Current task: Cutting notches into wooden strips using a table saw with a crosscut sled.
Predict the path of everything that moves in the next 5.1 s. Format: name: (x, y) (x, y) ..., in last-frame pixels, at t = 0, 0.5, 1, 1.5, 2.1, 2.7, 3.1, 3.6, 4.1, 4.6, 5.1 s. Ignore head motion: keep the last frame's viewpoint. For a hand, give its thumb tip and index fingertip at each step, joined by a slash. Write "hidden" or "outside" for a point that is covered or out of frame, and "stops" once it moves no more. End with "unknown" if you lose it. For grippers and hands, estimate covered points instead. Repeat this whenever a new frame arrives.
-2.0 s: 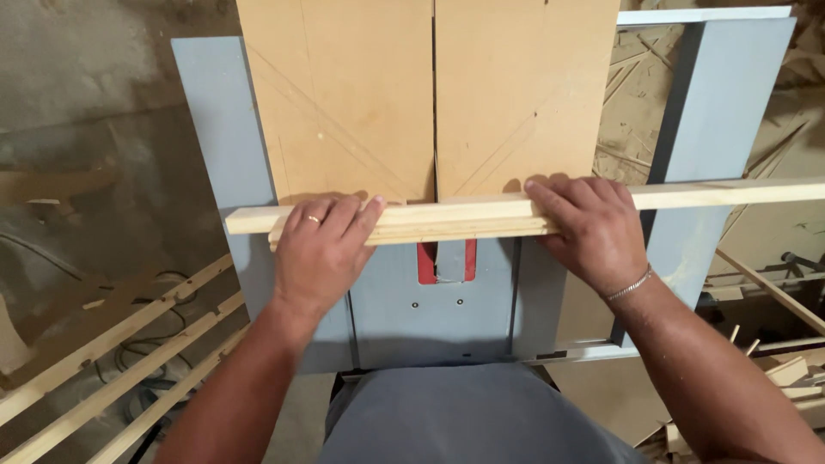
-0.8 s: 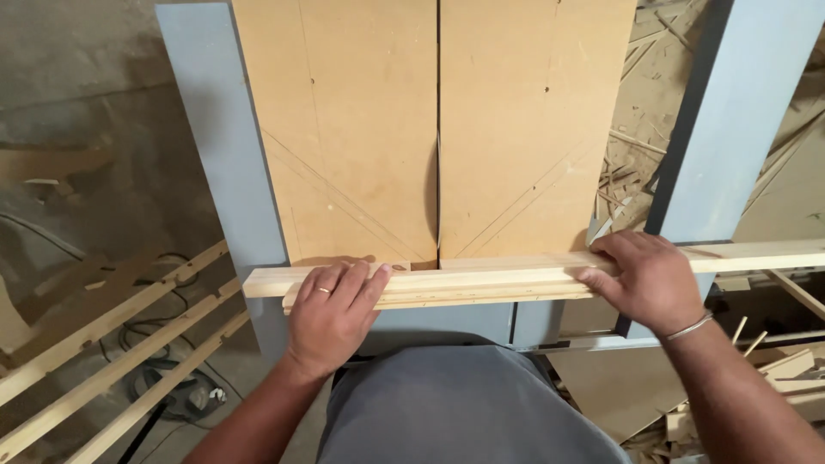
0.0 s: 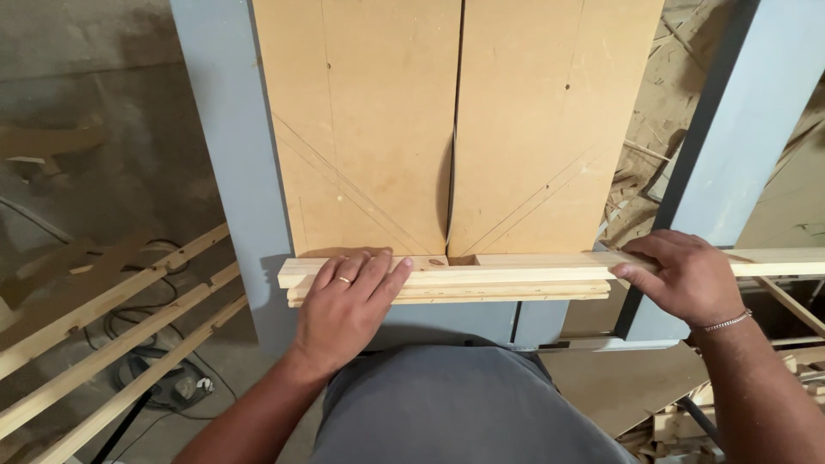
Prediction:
long notched pine strip: (554, 267) (554, 267) (559, 266) (556, 252) (554, 244) (555, 216) (561, 174) (593, 218) (585, 289) (598, 280) (612, 266)
wooden crosscut sled: (455, 125) (455, 125) (457, 121) (458, 109) (456, 98) (457, 61) (458, 39) (456, 64) (458, 135) (458, 157) (458, 157)
left hand: (389, 271)/(407, 262) (387, 270)/(406, 261) (391, 279)/(406, 260) (389, 264)/(406, 246) (388, 258)/(402, 238) (382, 223)/(403, 203) (388, 189)/(402, 155) (390, 237)/(405, 202) (401, 305)/(404, 273) (393, 281)/(379, 256) (382, 267)/(366, 249)
right hand: (618, 270)/(628, 250) (618, 271)/(629, 250) (545, 280)/(542, 250) (551, 269)/(546, 238) (551, 262)/(547, 232) (559, 232)/(553, 199) (567, 194)/(562, 147) (562, 229)/(556, 188) (599, 288)/(615, 256) (607, 258)/(628, 265) (587, 260)/(613, 234)

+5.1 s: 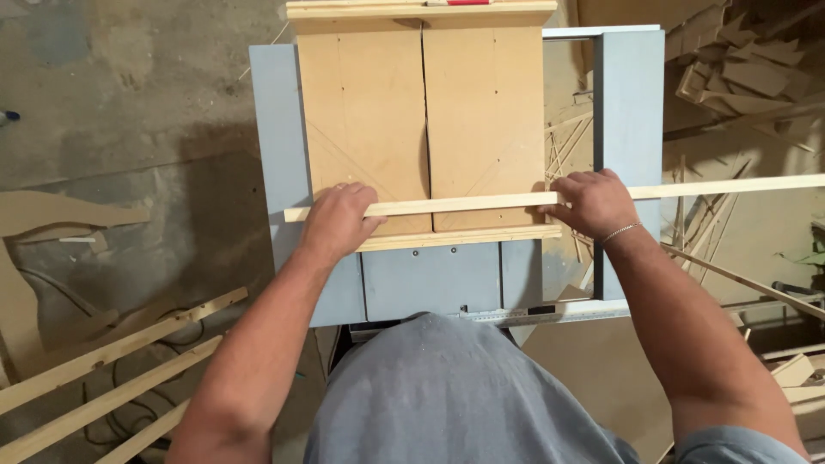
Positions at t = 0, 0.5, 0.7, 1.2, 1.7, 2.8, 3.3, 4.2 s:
long notched pine strip: (554, 198) (558, 191) (563, 192) (566, 168) (562, 152) (555, 153) (540, 155) (535, 142)
left hand: (383, 220)/(371, 207) (379, 212)/(374, 196) (382, 212)/(375, 195) (385, 193)/(375, 175) (384, 176)/(372, 156) (378, 178)/(367, 158) (377, 178)/(367, 159) (381, 165)/(364, 147)
right hand: (542, 209)/(557, 190) (509, 210)/(519, 182) (491, 204)/(496, 186) (486, 182)/(486, 162) (486, 166)/(488, 142) (475, 167)/(481, 133) (478, 168)/(480, 142) (475, 153)/(482, 124)

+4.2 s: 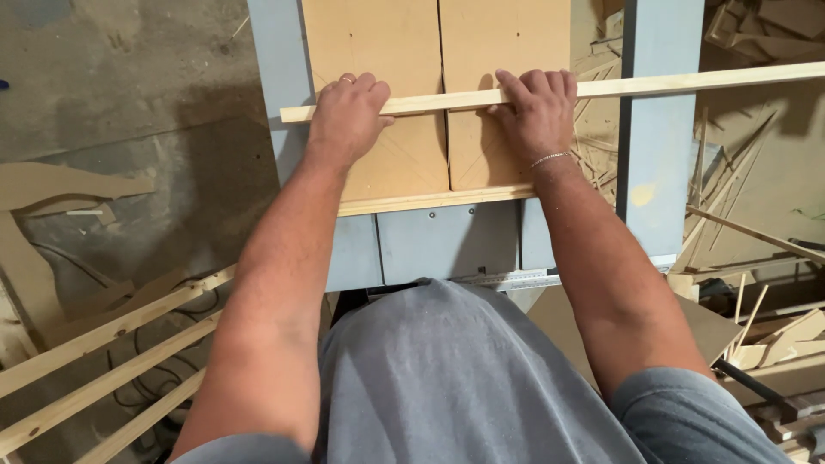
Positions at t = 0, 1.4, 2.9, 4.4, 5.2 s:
left hand: (390, 123)/(372, 104) (408, 124)/(393, 105) (392, 137)/(374, 121) (397, 132)/(381, 116) (411, 129)/(395, 111)
right hand: (491, 106)/(499, 73) (509, 110)/(519, 81) (493, 117)/(497, 91) (498, 117)/(505, 99) (514, 114)/(518, 94)

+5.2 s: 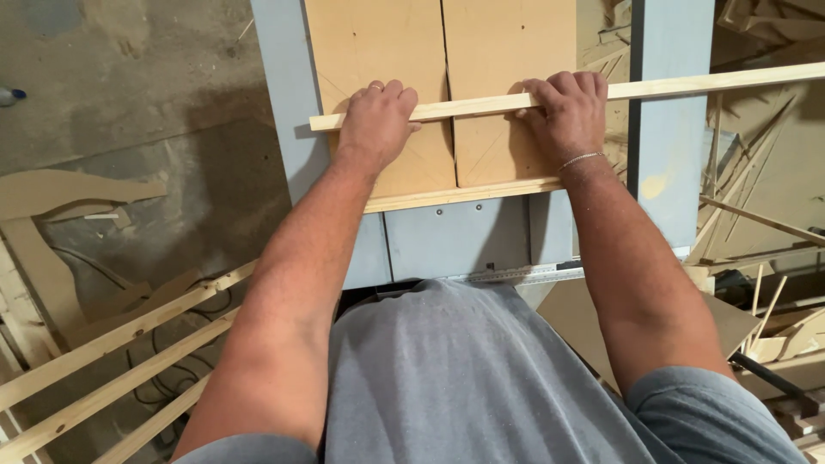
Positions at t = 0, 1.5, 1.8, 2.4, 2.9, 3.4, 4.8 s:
long notched pine strip: (570, 95) (555, 96) (551, 95) (555, 99) (559, 98) (560, 95) (597, 151)
left hand: (417, 127)/(401, 110) (397, 135)/(383, 126) (391, 139)/(378, 128) (401, 139)/(387, 128) (407, 138)/(397, 122) (410, 137)/(400, 120) (392, 177)/(347, 192)
right hand: (522, 110)/(525, 89) (487, 112)/(497, 83) (486, 112)/(495, 82) (503, 119)/(506, 87) (512, 116)/(518, 85) (518, 118)/(521, 85) (555, 128)/(584, 164)

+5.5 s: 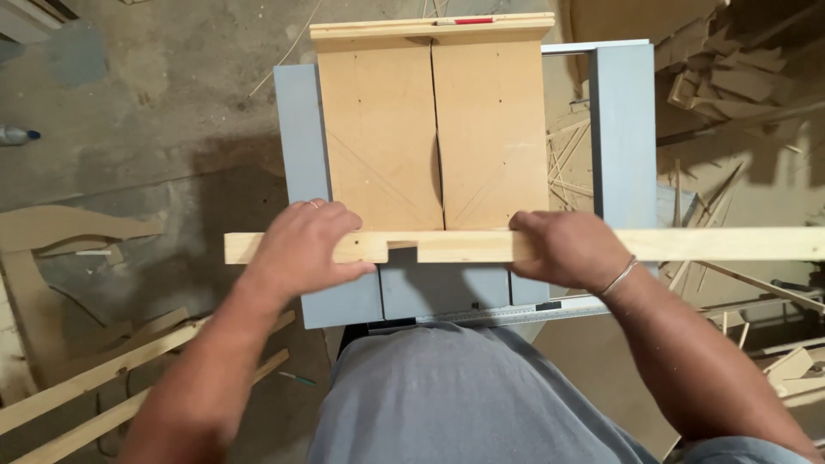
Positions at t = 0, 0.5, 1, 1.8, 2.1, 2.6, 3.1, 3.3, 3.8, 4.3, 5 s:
long notched pine strip: (548, 246) (506, 331) outside outside outside outside outside outside outside outside outside
left hand: (367, 268)/(355, 230) (325, 356)/(298, 338) outside outside outside outside outside outside outside outside outside
right hand: (515, 268)/(516, 231) (524, 353)/(509, 321) (529, 445)/(548, 433) outside outside outside outside (463, 437)/(469, 429) (400, 314)/(378, 293) (362, 400)/(354, 365) outside

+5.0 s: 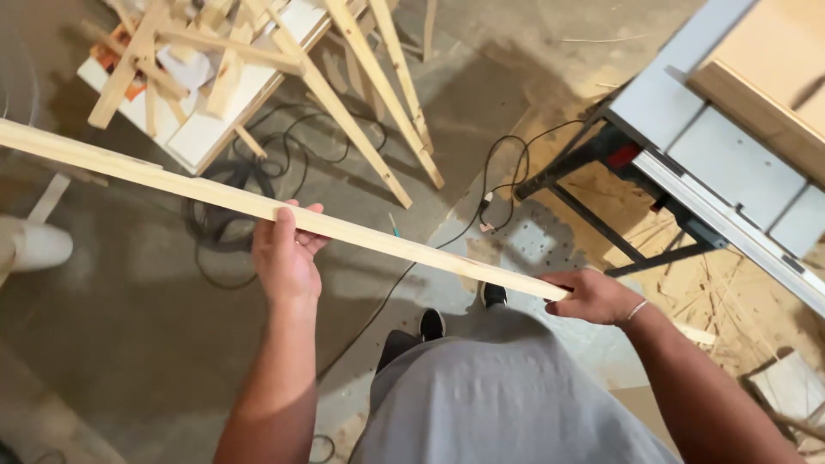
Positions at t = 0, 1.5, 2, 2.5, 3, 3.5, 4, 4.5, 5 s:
long notched pine strip: (271, 210) (587, 278) (607, 49) outside outside outside outside (654, 97) (739, 171)
pine strip with dark saw marks: (333, 106) (333, 106) (333, 106) (283, 42) (310, 11) outside (519, 20) (631, 136) (717, 196)
left hand: (280, 209)/(290, 202) (333, 167)/(349, 174) (426, 139)/(433, 153) outside/(220, 7) outside outside outside outside (583, 22)/(553, 55)
right hand: (547, 313)/(539, 292) (628, 315)/(649, 313) (672, 238)/(676, 217) (609, 110)/(613, 101) (566, 75)/(574, 87) (538, 79)/(551, 65) (572, 93)/(607, 77) (661, 157)/(669, 133) (736, 193)/(741, 177)

